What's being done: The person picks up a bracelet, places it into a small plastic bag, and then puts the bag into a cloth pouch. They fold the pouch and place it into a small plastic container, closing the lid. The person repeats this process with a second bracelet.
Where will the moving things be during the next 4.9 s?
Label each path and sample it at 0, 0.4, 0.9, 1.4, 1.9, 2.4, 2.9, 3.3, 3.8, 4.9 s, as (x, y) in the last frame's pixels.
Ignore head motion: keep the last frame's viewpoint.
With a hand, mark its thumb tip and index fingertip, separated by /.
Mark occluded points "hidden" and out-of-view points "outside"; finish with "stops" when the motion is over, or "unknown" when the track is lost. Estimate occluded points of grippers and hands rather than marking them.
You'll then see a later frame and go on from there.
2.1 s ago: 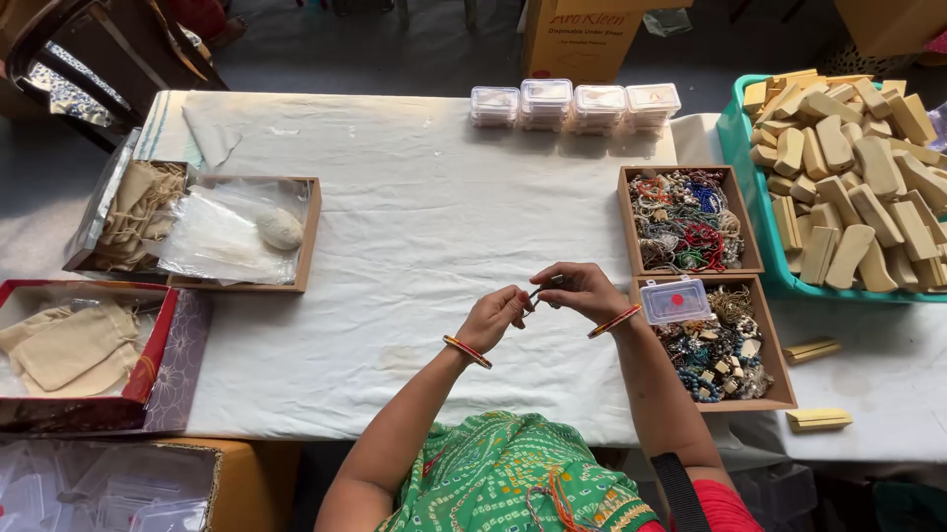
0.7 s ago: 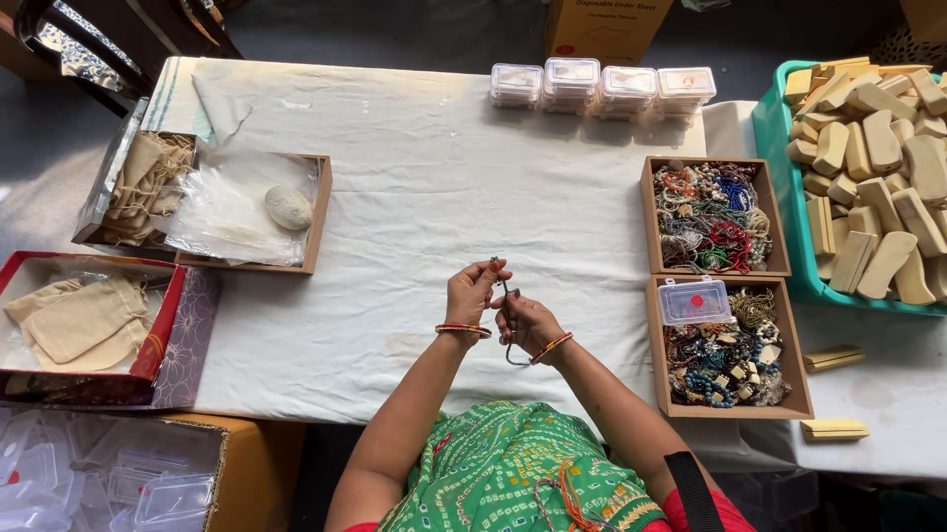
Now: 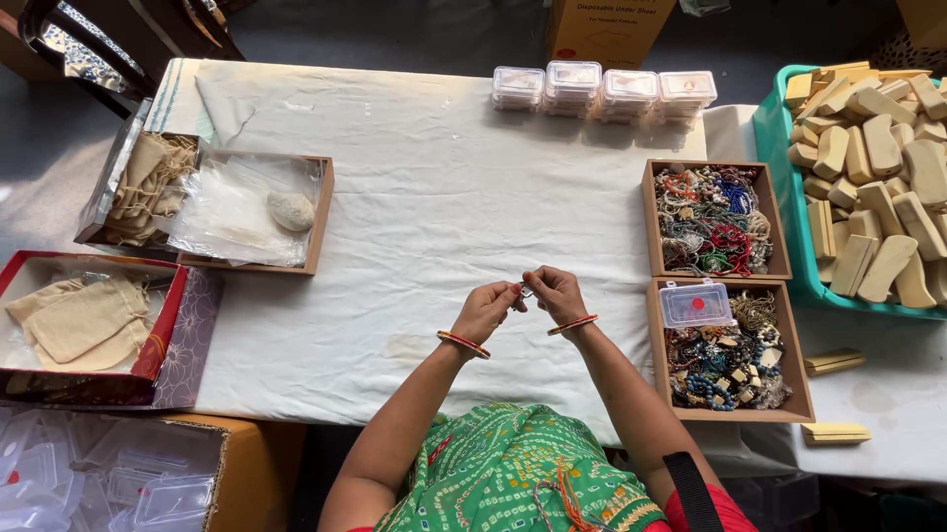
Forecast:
dark cord bracelet: (525, 291) (493, 278) (505, 269) (507, 305) (456, 312) (388, 312) (383, 294) (398, 282) (404, 285) (405, 270)
left hand: (518, 286)/(527, 301) (493, 273)/(486, 274) (502, 270)/(514, 275) (495, 302)/(504, 314) (445, 314)/(461, 314) (384, 303)/(395, 316) (373, 298)/(388, 301) (394, 290)/(392, 283) (405, 288)/(406, 282) (391, 263)/(388, 255)
right hand: (527, 273)/(530, 290) (500, 306)/(500, 300) (511, 295)/(508, 291) (499, 317)/(497, 303) (462, 319)/(449, 298) (394, 326)/(388, 302) (380, 305)/(381, 291) (406, 286)/(408, 281) (408, 275)/(409, 276) (417, 269)/(416, 256)

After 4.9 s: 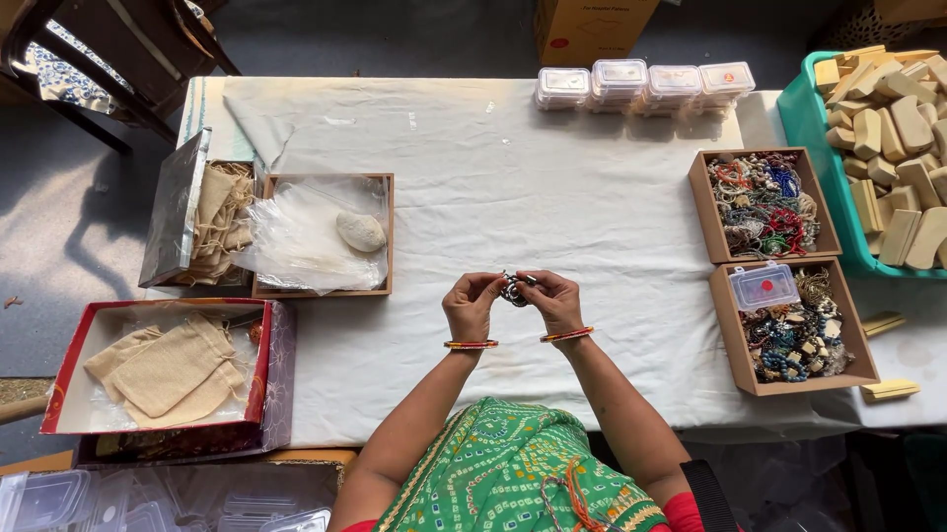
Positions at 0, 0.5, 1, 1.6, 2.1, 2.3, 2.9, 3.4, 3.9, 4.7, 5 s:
dark cord bracelet: (513, 288) (509, 297) (517, 309) (492, 305) hidden hidden hidden hidden hidden hidden hidden
small clear plastic bag: hidden hidden hidden hidden hidden hidden hidden hidden hidden (337, 252) (332, 285)
oval grey stone: (360, 231) (360, 231) (360, 231) (360, 231) (350, 233) (354, 232) (322, 211) (307, 201) (315, 202) stops
stack of clear plastic bags: (309, 241) (309, 241) (296, 242) (320, 239) (329, 250) (329, 253) (334, 257) (319, 255) (320, 248) (307, 247) (318, 243)
left hand: (503, 283)/(496, 274) (500, 292)/(501, 280) (334, 213)/(329, 206) (311, 226)/(276, 202) (325, 243)/(289, 219) (325, 245)/(291, 210) (331, 244)/(289, 224) (338, 240)/(303, 215) (318, 234)/(291, 221) (364, 269)/(336, 246) (361, 270)/(338, 250)
right hand: (523, 285)/(519, 272) (511, 289)/(510, 282) (518, 298)/(521, 292) (492, 293)/(488, 288) (343, 252)/(338, 216) (347, 251)/(355, 209) (319, 214)/(320, 179) (310, 217)/(293, 178) (343, 218)/(324, 193) (357, 239)/(359, 240) (384, 296)/(383, 293)

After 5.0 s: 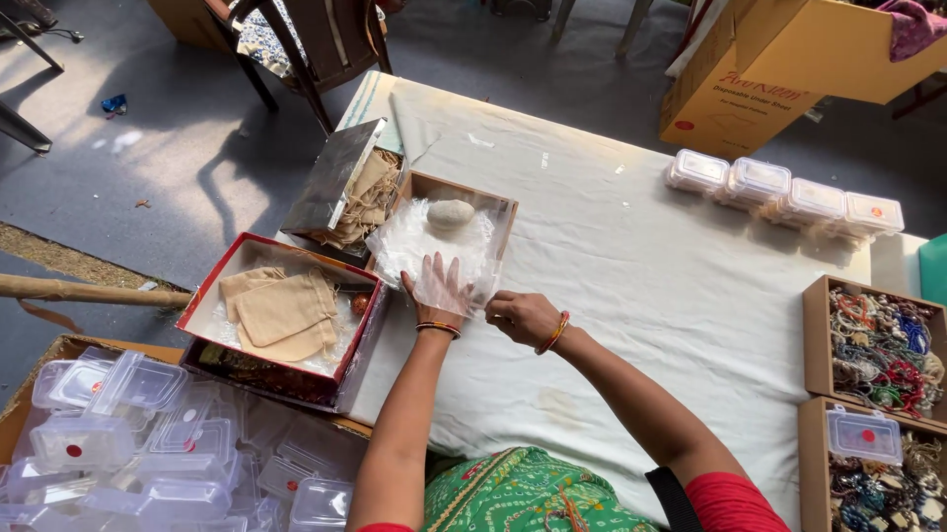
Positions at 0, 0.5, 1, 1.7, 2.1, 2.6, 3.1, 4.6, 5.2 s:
dark cord bracelet: hidden hidden hidden (671, 407) (702, 433) (689, 436) (672, 431) (696, 417) (772, 424)
small clear plastic bag: (450, 293) (574, 395) (621, 403) (658, 408) (668, 405) (659, 404) (636, 389) (733, 421) (801, 426)
left hand: (469, 285)/(454, 259) (587, 396)/(580, 361) (588, 385)/(592, 391) (671, 393)/(658, 394) (660, 403)/(662, 391) (657, 399)/(657, 388) (663, 422)/(682, 409) (666, 433)/(696, 397) (744, 411)/(752, 405)
right hand: (492, 319)/(492, 317) (601, 393)/(601, 394) (642, 395)/(644, 384) (652, 400)/(663, 392) (697, 406)/(684, 406) (692, 411)/(671, 403) (680, 403)/(667, 409) (762, 429)/(762, 423) (843, 435)/(844, 429)

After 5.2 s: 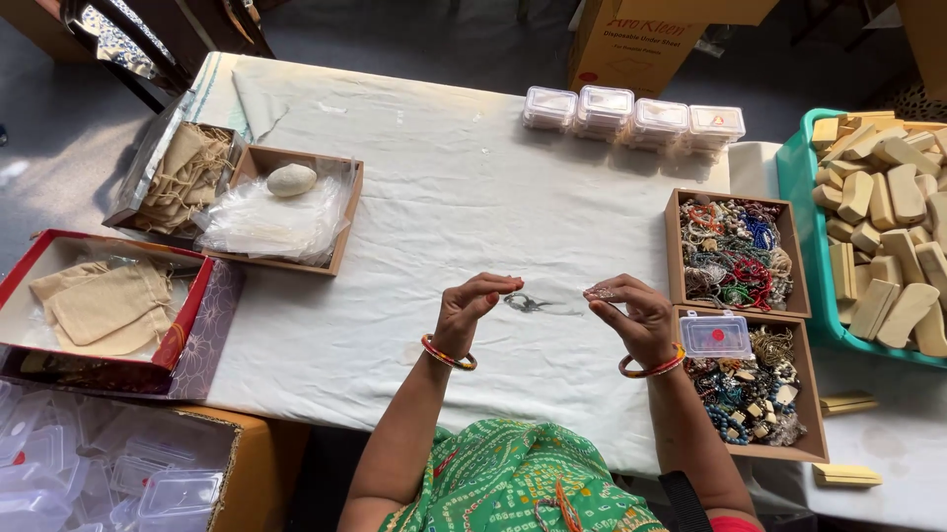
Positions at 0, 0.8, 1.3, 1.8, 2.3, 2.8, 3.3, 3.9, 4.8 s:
dark cord bracelet: (525, 303) (529, 290) (578, 320) (553, 313) (542, 314) (553, 294) (557, 327) (552, 328) (540, 304)
small clear plastic bag: (550, 300) (557, 288) (591, 312) (573, 303) (572, 303) (579, 272) (557, 289) (549, 297) (576, 283)
left hand: (496, 295)/(510, 290) (520, 276)/(532, 274) (547, 296)/(564, 299) (544, 283)/(551, 276) (517, 287)/(528, 292) (550, 300)/(518, 253) (548, 295)/(553, 292) (543, 300)/(541, 281) (525, 276)/(543, 276)
right hand: (589, 301)/(588, 295) (587, 289)/(589, 275) (609, 287)/(610, 281) (610, 289)/(609, 280) (610, 301)/(608, 295) (630, 282)/(592, 270) (564, 301)/(560, 297) (570, 297)/(563, 287) (625, 275)/(626, 266)

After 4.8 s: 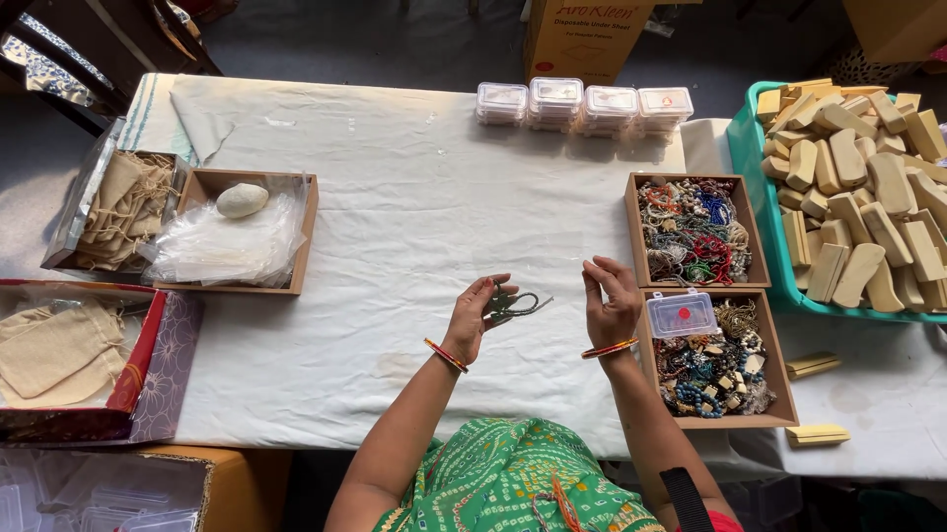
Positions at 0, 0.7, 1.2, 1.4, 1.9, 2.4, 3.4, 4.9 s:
dark cord bracelet: (507, 306) (501, 313) (551, 307) (629, 266) hidden hidden hidden hidden
small clear plastic bag: (542, 281) (532, 297) (541, 277) (504, 285) (496, 308) (517, 283) (568, 278) (568, 278)
clear plastic container with red dot: (682, 315) (682, 315) (682, 315) (682, 315) (682, 315) (682, 315) (611, 273) (595, 305)
left hand: (490, 280)/(508, 278) (489, 284)/(505, 282) (515, 266)/(527, 275) (462, 266)/(474, 274) (457, 309)/(448, 282) (487, 296)/(488, 282) (539, 311)/(539, 275) (567, 300)/(565, 303)
right hand: (586, 270)/(587, 260) (584, 276)/(570, 278) (568, 292)/(545, 299) (642, 246)/(631, 244) (703, 267)/(705, 262) (545, 305)/(561, 266) (610, 271)/(638, 251) (595, 293)/(592, 293)

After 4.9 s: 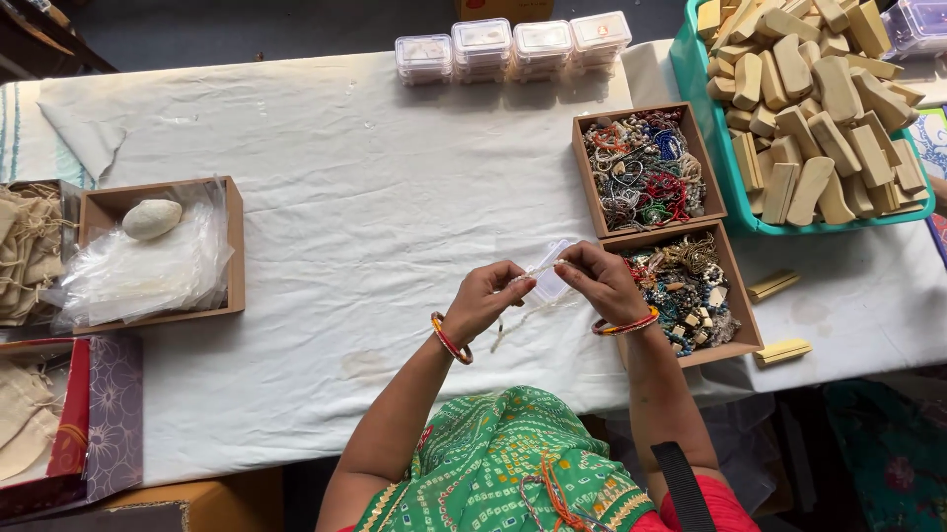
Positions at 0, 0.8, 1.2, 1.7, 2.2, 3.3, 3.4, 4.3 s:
small clear plastic bag: (524, 268) (524, 268) (524, 268) (524, 268) (524, 268) (524, 268) (518, 289) (451, 276)
cream bracelet: (530, 281) (477, 275) (481, 294) (485, 289) (481, 294) (550, 302) (532, 311) (506, 285)
left hand: (529, 285)/(528, 286) (472, 271)/(485, 265) (478, 278)/(495, 279) (489, 293)/(494, 294) (489, 305)/(484, 286) (530, 305)/(531, 285) (521, 296)/(519, 274) (482, 308)/(469, 294)
right hand: (556, 273)/(554, 273) (487, 297)/(476, 287) (495, 282)/(496, 289) (497, 282)/(504, 277) (492, 299)/(497, 293) (555, 300)/(555, 293) (540, 305)/(539, 299) (509, 282)/(508, 276)

